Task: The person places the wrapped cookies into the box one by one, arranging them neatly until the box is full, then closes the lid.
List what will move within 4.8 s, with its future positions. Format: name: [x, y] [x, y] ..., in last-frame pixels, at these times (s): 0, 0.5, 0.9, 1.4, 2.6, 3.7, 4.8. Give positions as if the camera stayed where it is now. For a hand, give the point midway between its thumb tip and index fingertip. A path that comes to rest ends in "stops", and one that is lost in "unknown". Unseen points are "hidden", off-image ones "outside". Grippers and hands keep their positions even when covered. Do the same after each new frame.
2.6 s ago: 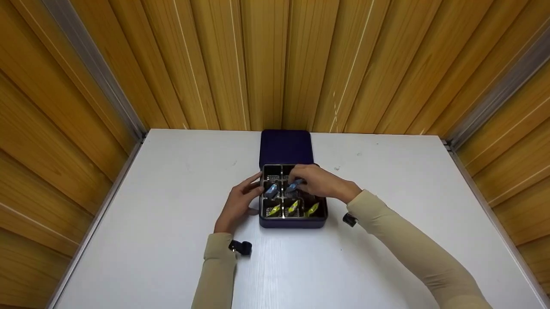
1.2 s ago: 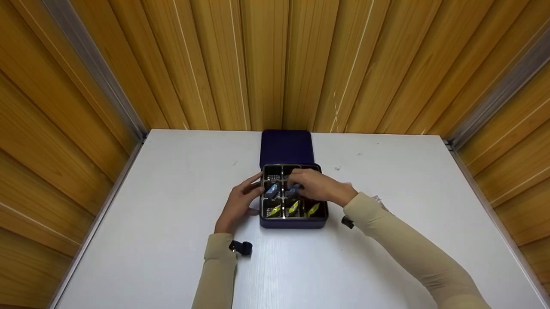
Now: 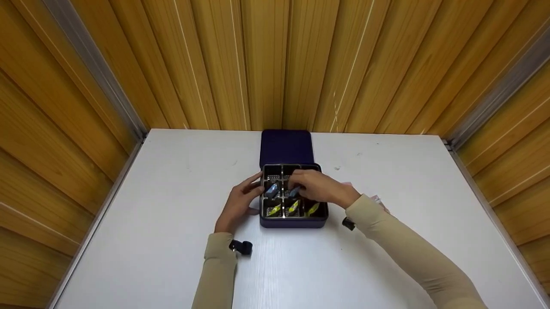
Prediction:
right hand: [298, 193] [304, 189] [316, 188] [328, 195] [366, 202] [386, 222] [392, 232]

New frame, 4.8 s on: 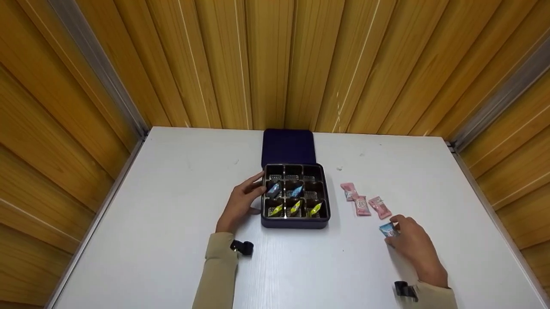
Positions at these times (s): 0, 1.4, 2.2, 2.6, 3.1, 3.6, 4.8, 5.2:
blue wrapped cookie: [388, 230] [393, 223] [389, 221] [388, 215] [380, 207] [370, 199] [344, 188] [336, 183]
right hand: [394, 234] [396, 226] [393, 225] [393, 219] [383, 211] [373, 202] [348, 191] [340, 187]

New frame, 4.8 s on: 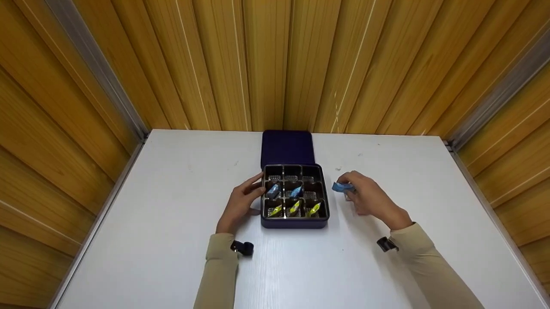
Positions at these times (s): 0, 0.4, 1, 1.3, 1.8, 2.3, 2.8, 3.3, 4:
blue wrapped cookie: [342, 187] [335, 182] [324, 183] [321, 184] [317, 187] [315, 188] stops
right hand: [346, 191] [339, 187] [329, 188] [325, 189] [321, 192] [318, 193] stops

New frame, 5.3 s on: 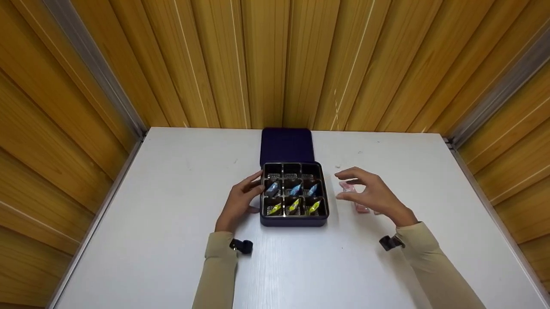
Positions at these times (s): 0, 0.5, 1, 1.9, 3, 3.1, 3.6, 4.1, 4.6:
right hand: [342, 190] [357, 192] [370, 194] [379, 198] [380, 206] [380, 206] [382, 207] stops

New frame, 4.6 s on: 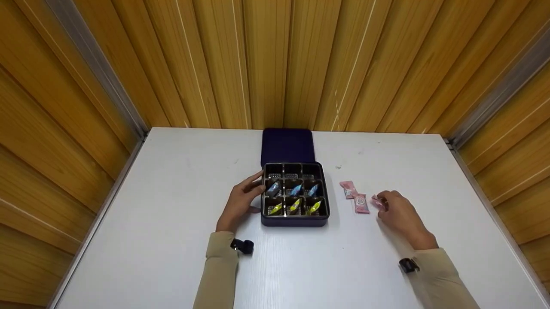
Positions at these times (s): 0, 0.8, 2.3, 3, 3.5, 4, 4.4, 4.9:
pink wrapped cookie: [377, 203] [380, 201] [378, 196] [371, 186] [360, 181] [349, 176] [342, 174] [334, 172]
right hand: [386, 207] [385, 204] [383, 197] [377, 189] [366, 183] [354, 179] [348, 176] [339, 175]

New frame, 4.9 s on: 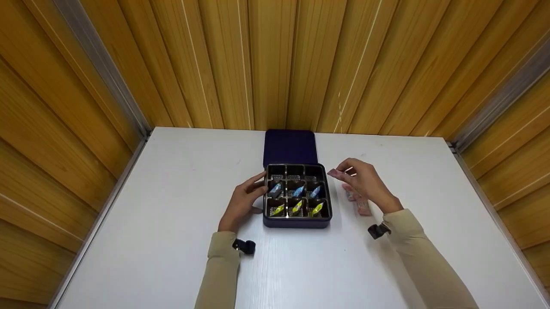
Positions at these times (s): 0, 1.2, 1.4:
pink wrapped cookie: [337, 174] [305, 166] [300, 163]
right hand: [341, 177] [310, 168] [305, 166]

